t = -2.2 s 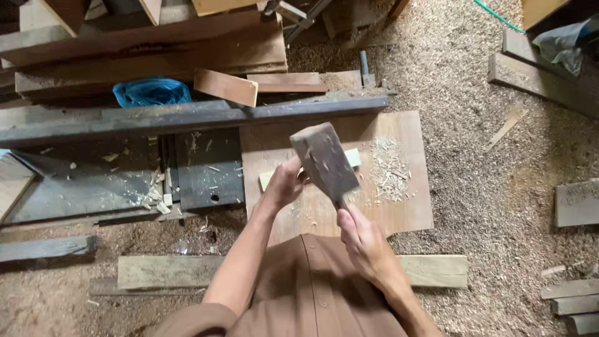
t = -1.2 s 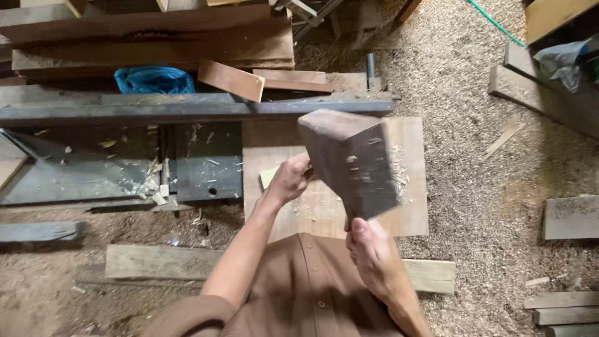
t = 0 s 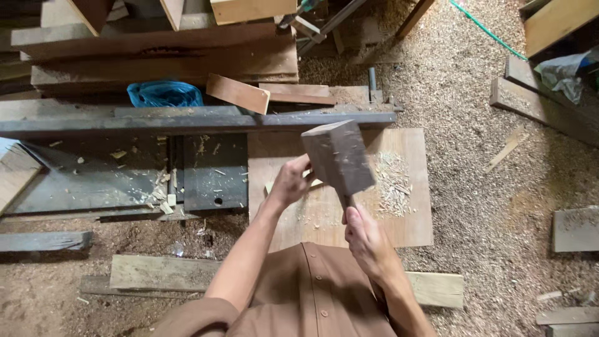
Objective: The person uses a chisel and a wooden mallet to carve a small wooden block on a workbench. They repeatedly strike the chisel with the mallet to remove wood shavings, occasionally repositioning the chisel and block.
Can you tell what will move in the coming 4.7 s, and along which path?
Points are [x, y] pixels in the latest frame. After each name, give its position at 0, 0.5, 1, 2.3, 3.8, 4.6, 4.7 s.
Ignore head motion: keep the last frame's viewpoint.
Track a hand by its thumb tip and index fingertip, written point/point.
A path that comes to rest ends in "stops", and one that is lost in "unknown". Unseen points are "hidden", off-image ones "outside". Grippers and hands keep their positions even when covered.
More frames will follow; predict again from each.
right hand: [353, 213]/[349, 232] [358, 217]/[350, 234] [347, 216]/[340, 232] [349, 209]/[343, 224] [353, 215]/[345, 232] [346, 221]/[338, 231] [341, 215]/[336, 228]

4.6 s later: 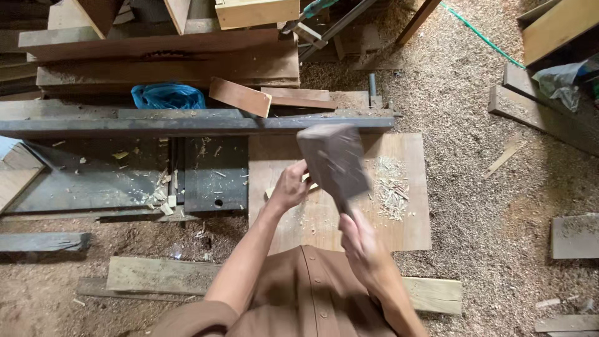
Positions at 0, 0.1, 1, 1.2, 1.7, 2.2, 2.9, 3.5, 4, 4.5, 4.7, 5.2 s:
dark wooden mallet: [338, 172] [334, 172] [357, 176] [359, 174] [354, 181] [341, 175] [336, 176] [349, 175] [363, 178] [355, 177] stops
yellow-handled chisel: hidden hidden [299, 164] [310, 171] [315, 176] hidden hidden [302, 164] [298, 162] [312, 167] [316, 173] [319, 172]
left hand: [310, 177]/[318, 167] [312, 178]/[320, 167] [308, 170]/[307, 167] [314, 180]/[309, 172] [321, 186]/[322, 175] [322, 186]/[325, 177] [309, 181]/[323, 170] [310, 172]/[309, 165] [317, 168]/[306, 162] [319, 174]/[317, 164] [325, 183]/[328, 168] [322, 178]/[333, 170]
right hand: [346, 222]/[338, 233] [342, 217]/[336, 230] [364, 223]/[351, 240] [365, 222]/[352, 238] [356, 225]/[346, 240] [350, 223]/[345, 241] [350, 224]/[343, 238] [354, 222]/[348, 236] [368, 224]/[354, 235] [361, 225]/[351, 239] [362, 224]/[350, 238] [362, 225]/[353, 241]

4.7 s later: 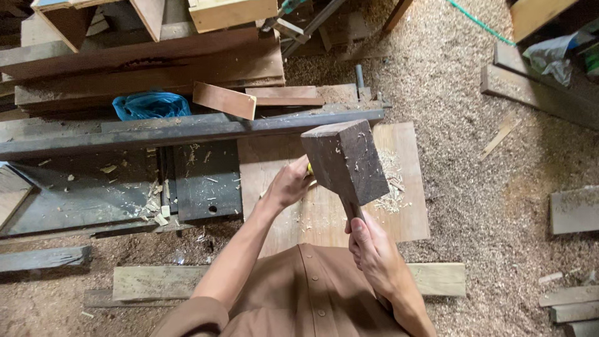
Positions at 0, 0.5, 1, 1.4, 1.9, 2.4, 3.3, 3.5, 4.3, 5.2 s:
dark wooden mallet: [347, 173] [344, 172] [352, 168] [355, 170] [337, 167] [361, 163] [357, 167] [358, 166] [358, 169] [344, 163]
yellow-handled chisel: [309, 169] [311, 168] [313, 167] [315, 166] [319, 166] [323, 167] [322, 166] [322, 166] [320, 165] [317, 161]
left hand: [318, 179]/[320, 163] [315, 174]/[325, 165] [324, 174]/[329, 167] [323, 176]/[323, 169] [326, 176]/[328, 165] [329, 174]/[324, 167] [329, 176]/[325, 168] [330, 174]/[326, 168] [329, 177]/[330, 166] [323, 169]/[329, 159]
right hand: [356, 220]/[345, 234] [356, 221]/[349, 237] [357, 212]/[348, 229] [359, 215]/[350, 234] [351, 212]/[349, 228] [366, 211]/[356, 220] [367, 218]/[357, 233] [363, 214]/[351, 232] [359, 218]/[352, 237] [354, 211]/[343, 219]

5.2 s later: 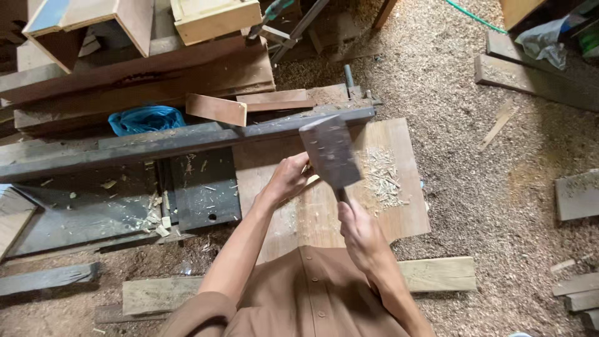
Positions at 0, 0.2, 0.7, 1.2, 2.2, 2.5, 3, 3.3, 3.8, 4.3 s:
dark wooden mallet: [333, 162] [346, 166] [329, 164] [337, 162] [323, 163] [331, 162] [335, 164] [346, 164] [341, 163] [339, 167]
yellow-handled chisel: [309, 161] [309, 160] [310, 160] [311, 161] hidden hidden hidden [285, 155] [290, 161] [303, 158]
left hand: [316, 169]/[321, 159] [317, 172]/[319, 162] [314, 169]/[318, 160] [311, 167]/[317, 156] [305, 168]/[314, 160] [304, 171]/[313, 161] [305, 167]/[310, 159] [303, 161]/[291, 154] [308, 168]/[292, 164] [311, 164]/[308, 157]
right hand: [345, 209]/[336, 218] [350, 209]/[344, 228] [345, 206]/[345, 229] [350, 206]/[344, 225] [338, 205]/[342, 220] [345, 209]/[342, 228] [344, 207]/[338, 224] [354, 208]/[348, 228] [351, 208]/[347, 228] [347, 211]/[342, 226]

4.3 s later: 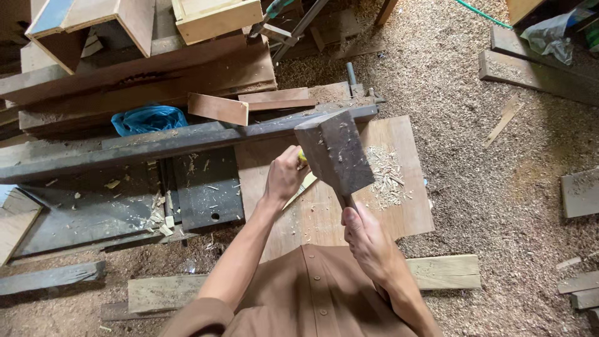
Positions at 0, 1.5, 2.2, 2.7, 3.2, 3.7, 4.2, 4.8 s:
dark wooden mallet: [338, 165] [340, 161] [343, 164] [350, 166] [350, 168] [348, 171] [334, 165] [331, 161]
right hand: [347, 209]/[342, 224] [351, 207]/[347, 229] [354, 210]/[345, 226] [361, 213]/[355, 235] [361, 214]/[357, 237] [359, 215]/[353, 237] [344, 209]/[343, 228] [347, 209]/[342, 229]

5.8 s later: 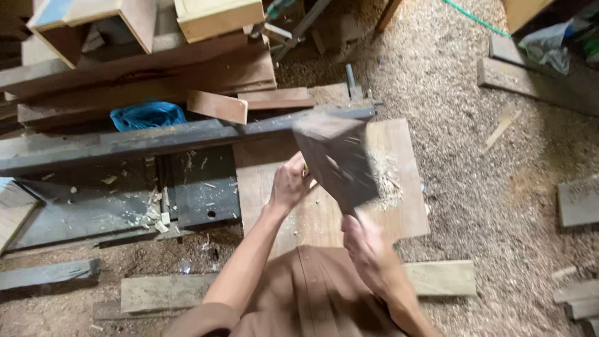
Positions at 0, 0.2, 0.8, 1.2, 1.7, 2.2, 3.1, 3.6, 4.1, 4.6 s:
dark wooden mallet: [339, 169] [339, 171] [350, 169] [348, 171] [346, 172] [343, 173] [327, 166] [327, 170] [341, 168] [328, 167]
yellow-handled chisel: hidden [301, 165] [286, 185] [295, 188] [299, 168] [304, 167] hidden hidden [308, 168] [310, 171]
left hand: [314, 169]/[316, 163] [306, 173]/[303, 169] [296, 189]/[299, 181] [305, 192]/[306, 182] [314, 176]/[301, 170] [309, 173]/[308, 164] [314, 177]/[313, 165] stops
right hand: [355, 220]/[345, 237] [348, 215]/[344, 235] [358, 214]/[350, 234] [355, 216]/[348, 234] [356, 216]/[347, 235] [353, 218]/[344, 237] [339, 211]/[336, 229] [343, 214]/[334, 228] [348, 219]/[344, 234] [339, 212]/[334, 227]

